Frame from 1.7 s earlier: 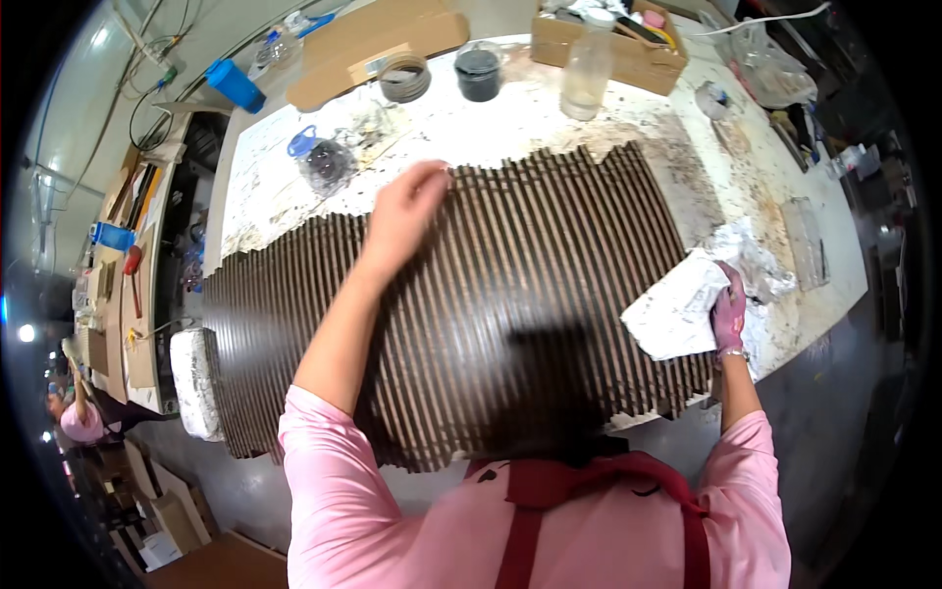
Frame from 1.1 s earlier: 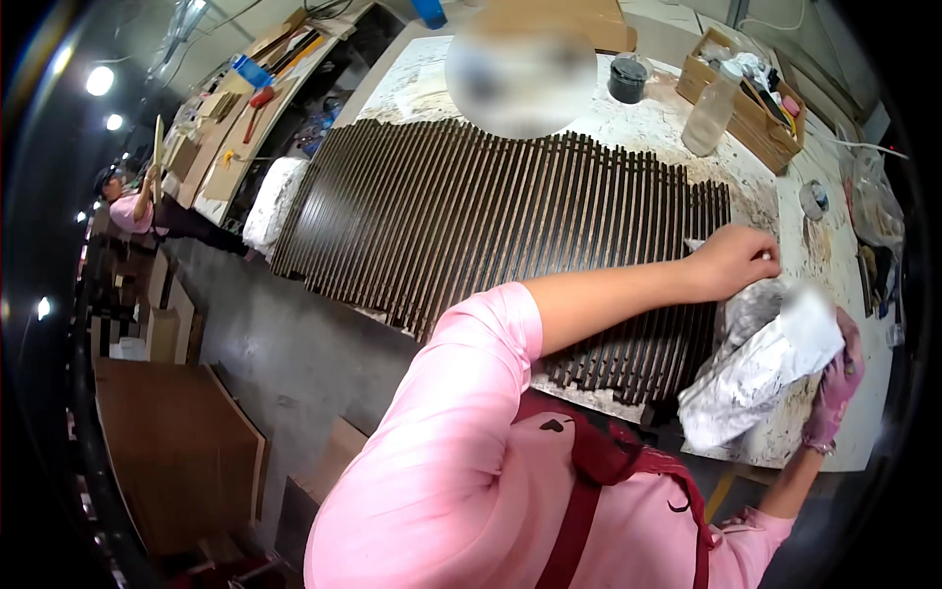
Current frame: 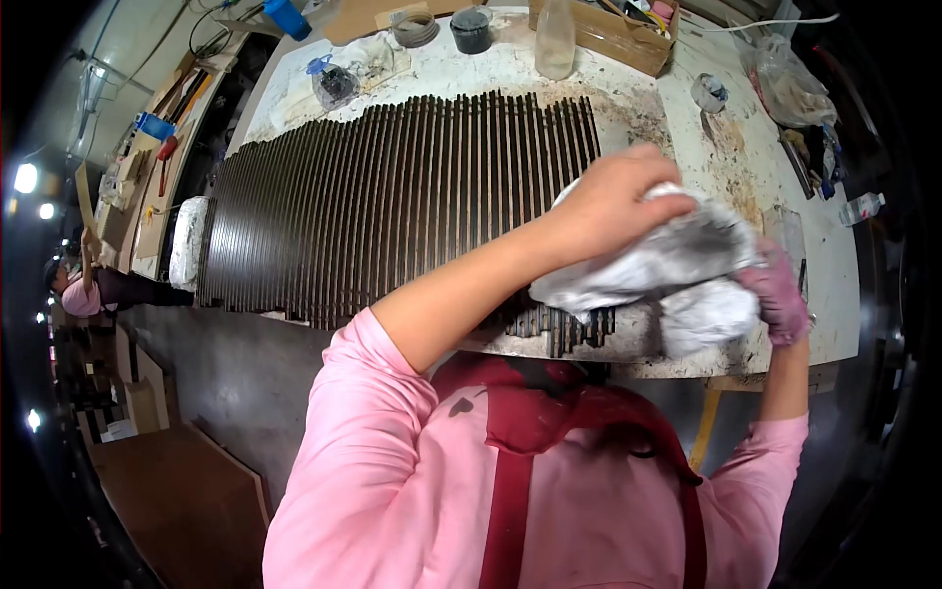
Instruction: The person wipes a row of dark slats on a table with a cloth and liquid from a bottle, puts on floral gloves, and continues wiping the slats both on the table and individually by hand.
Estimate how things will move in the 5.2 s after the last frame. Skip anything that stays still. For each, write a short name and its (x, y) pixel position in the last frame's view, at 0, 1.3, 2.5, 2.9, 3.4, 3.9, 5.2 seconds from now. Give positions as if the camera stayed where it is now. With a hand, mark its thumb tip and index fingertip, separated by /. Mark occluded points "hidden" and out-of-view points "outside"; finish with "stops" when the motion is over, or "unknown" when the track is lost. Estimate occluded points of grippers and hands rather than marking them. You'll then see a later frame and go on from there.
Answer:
stained white cloth: (670, 269) (667, 270) (662, 244) (649, 233) (649, 248) (646, 255) (536, 300)
clear plastic bottle with white cap: (555, 37) (549, 28) (605, 225) (577, 184) (579, 189) (585, 190) (429, 253)
left hand: (694, 219)/(682, 188) (571, 57)/(541, 31) (557, 230)/(596, 192) (510, 186)/(559, 149) (520, 171)/(574, 152) (529, 165)/(580, 149) (389, 237)/(425, 221)
right hand: (732, 270)/(731, 249) (698, 273)/(680, 258) (695, 257)/(668, 237) (684, 235)/(657, 217) (683, 252)/(654, 230) (682, 262)/(650, 243) (568, 314)/(547, 289)

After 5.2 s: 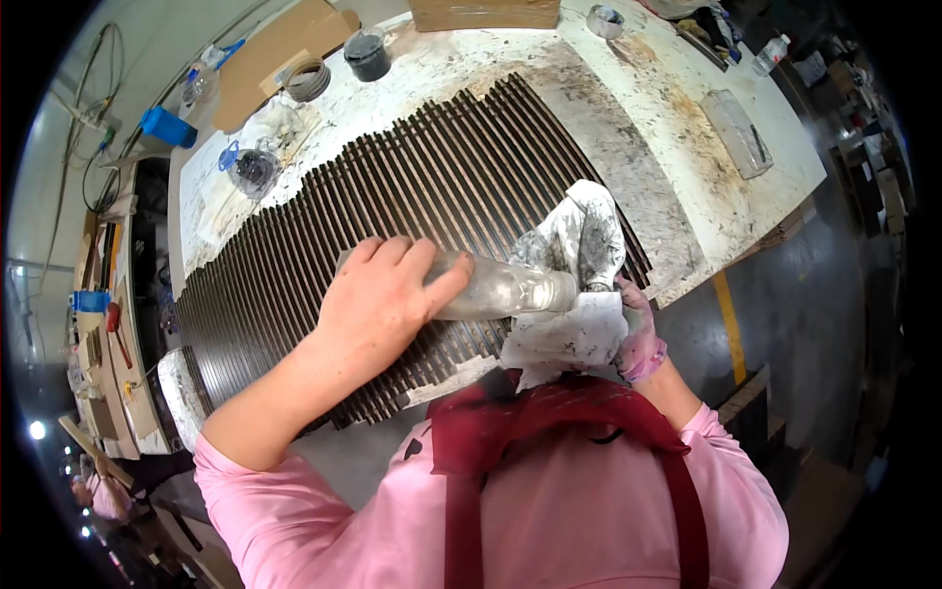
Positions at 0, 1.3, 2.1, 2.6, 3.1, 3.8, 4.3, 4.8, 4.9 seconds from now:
stained white cloth: (574, 280) (701, 229) (674, 132) (394, 150) (394, 161) (395, 157) (428, 225) (397, 159) (399, 136)
clear plastic bottle with white cap: (478, 289) hidden (424, 49) stops
left hand: (426, 294)/(462, 259) (382, 71)/(356, 39) (450, 270)/(433, 231) (452, 329)/(420, 285) (457, 327)/(423, 289) (454, 348)/(429, 311) stops
right hand: (609, 276)/(579, 265) (698, 259)/(702, 231) (717, 140)/(686, 125) (360, 213)/(365, 209) (362, 213)/(368, 205) (356, 202)/(360, 193) (373, 254)/(395, 255) (345, 197)/(375, 204) (343, 181)/(374, 192)

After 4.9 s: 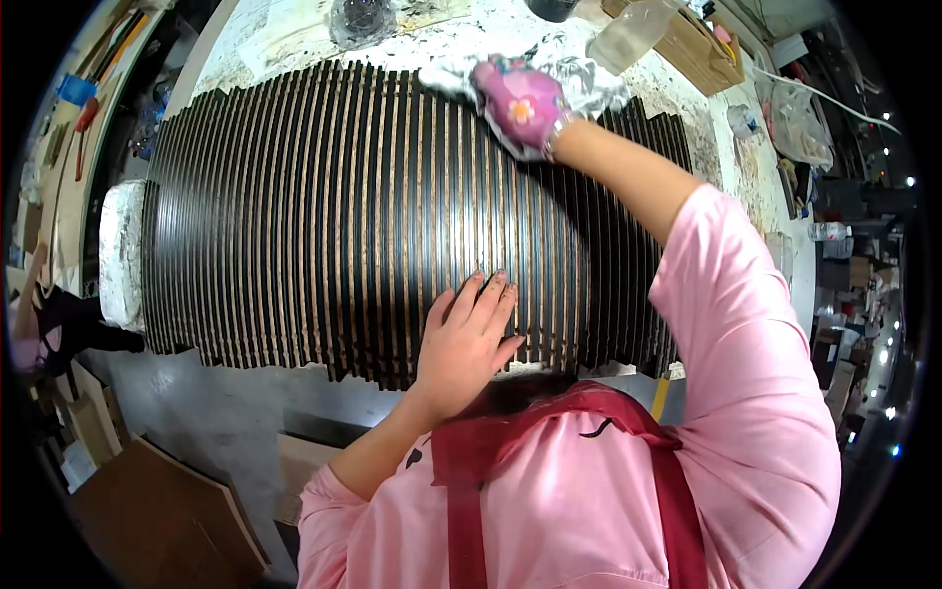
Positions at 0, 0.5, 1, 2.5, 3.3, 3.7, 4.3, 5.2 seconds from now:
stained white cloth: (527, 85) (517, 176) (518, 138) (516, 141) (536, 147) (525, 174) stops
open cardboard box of supplies: (698, 46) (698, 46) (698, 46) (698, 46) (698, 46) (699, 32) (683, 32) (683, 59)
left hand: (514, 341)/(507, 292) (510, 342)/(502, 292) (513, 344)/(506, 292) (490, 358)/(493, 299) (459, 352)/(472, 296) (444, 353)/(464, 281) (450, 364)/(451, 299) (476, 369)/(466, 297)
right hand: (472, 94)/(492, 126) (467, 191)/(487, 188) (471, 131)/(486, 150) (462, 165)/(470, 169) (528, 215)/(515, 176) (710, 97)/(709, 79) (691, 66)/(685, 71) (716, 48)/(714, 45)

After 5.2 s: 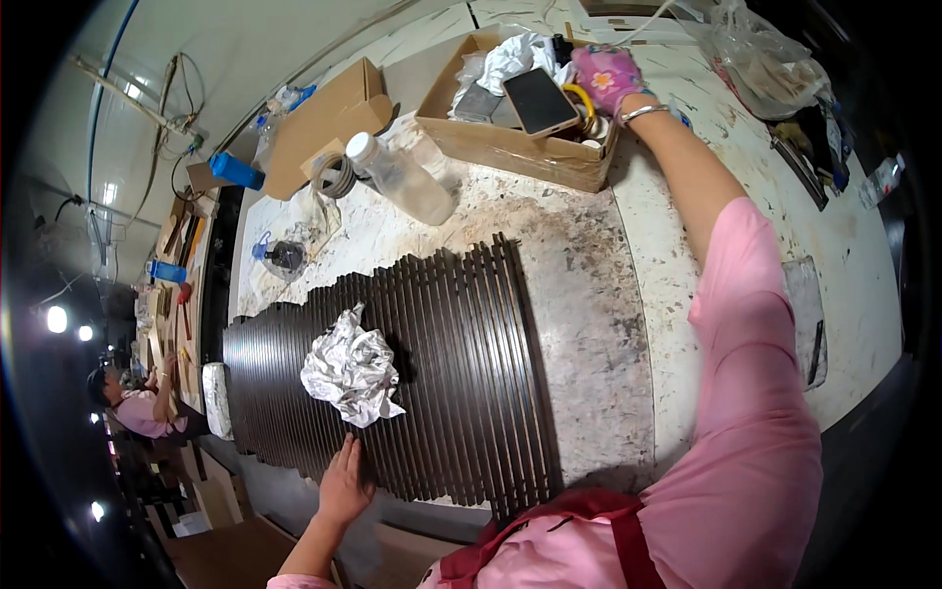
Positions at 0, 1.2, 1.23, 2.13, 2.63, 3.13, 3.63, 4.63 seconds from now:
pink floral glove: hidden (451, 41) (436, 64) (342, 450) (349, 485) (345, 480) (355, 475) (340, 489)
left hand: (370, 483)/(354, 440) (374, 476)/(362, 446) (374, 473)/(364, 448) (327, 469)/(349, 449) (337, 490)/(354, 491) (367, 512)/(365, 505) (380, 512)/(376, 496) (356, 516)/(361, 510)
right hand: (583, 68)/(584, 64) outside outside (386, 524)/(390, 513) (335, 505)/(326, 476) (368, 532)/(364, 509) (375, 509)/(379, 477) (361, 527)/(368, 516)

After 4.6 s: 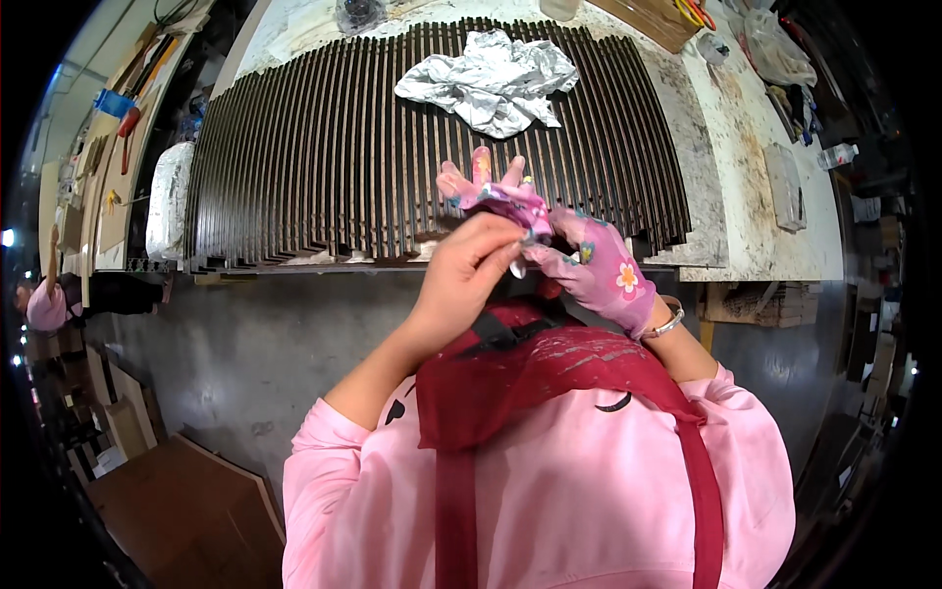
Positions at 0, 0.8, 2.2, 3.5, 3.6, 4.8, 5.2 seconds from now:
pink floral glove: (497, 196) (497, 212) (423, 155) hidden hidden hidden hidden
left hand: (512, 248)/(519, 237) (510, 284)/(517, 269) (456, 169)/(452, 155) (335, 56)/(352, 11) (328, 55)/(340, 11) (307, 35)/(319, 8) (284, 37)/outside
right hand: (533, 257)/(539, 239) (539, 241)/(534, 259) (431, 311)/(421, 299) (383, 184)/(382, 159) (381, 169)/(384, 159) (354, 137)/(358, 122) (386, 139)/(387, 108)

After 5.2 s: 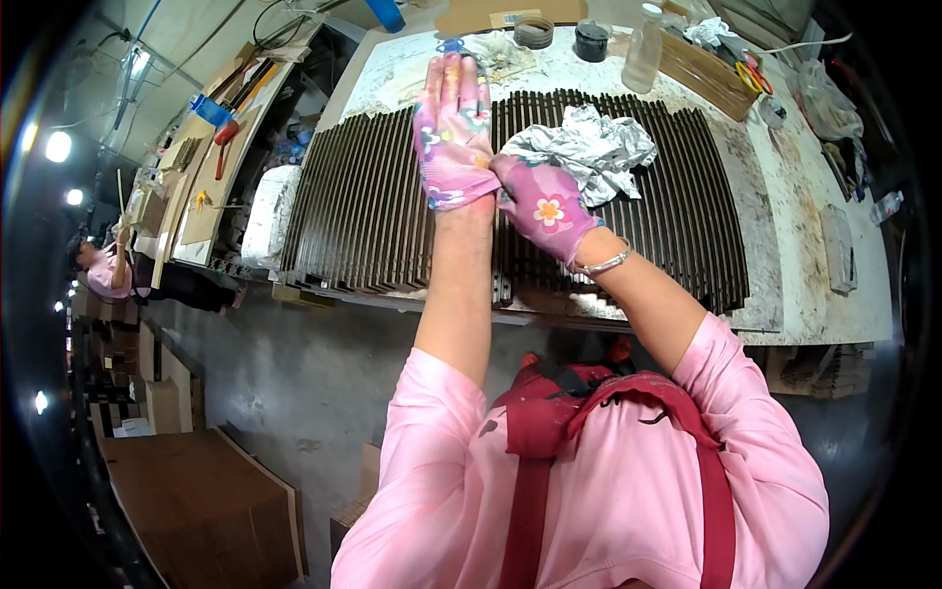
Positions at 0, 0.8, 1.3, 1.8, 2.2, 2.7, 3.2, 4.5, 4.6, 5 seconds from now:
stained white cloth: (586, 150) (586, 150) (586, 150) (586, 150) (586, 150) (586, 150) (577, 160) (549, 96) (591, 88) (585, 111)
left hand: (417, 99)/(432, 64) (514, 165)/(514, 124) (481, 127)/(469, 85) (396, 141)/(434, 112) (395, 125)/(443, 79) (417, 108)/(449, 81) (544, 269)/(558, 224) (540, 273)/(559, 233) (548, 262)/(563, 234) (578, 260)/(601, 217)
right hand: (496, 200)/(498, 174) (488, 220)/(494, 198) (441, 263)/(452, 256) (462, 267)/(482, 230) (493, 239)/(489, 221) (513, 203)/(507, 202) (564, 158)/(571, 144) (537, 84)/(539, 82) (575, 67)/(578, 66) (549, 103)/(552, 120)

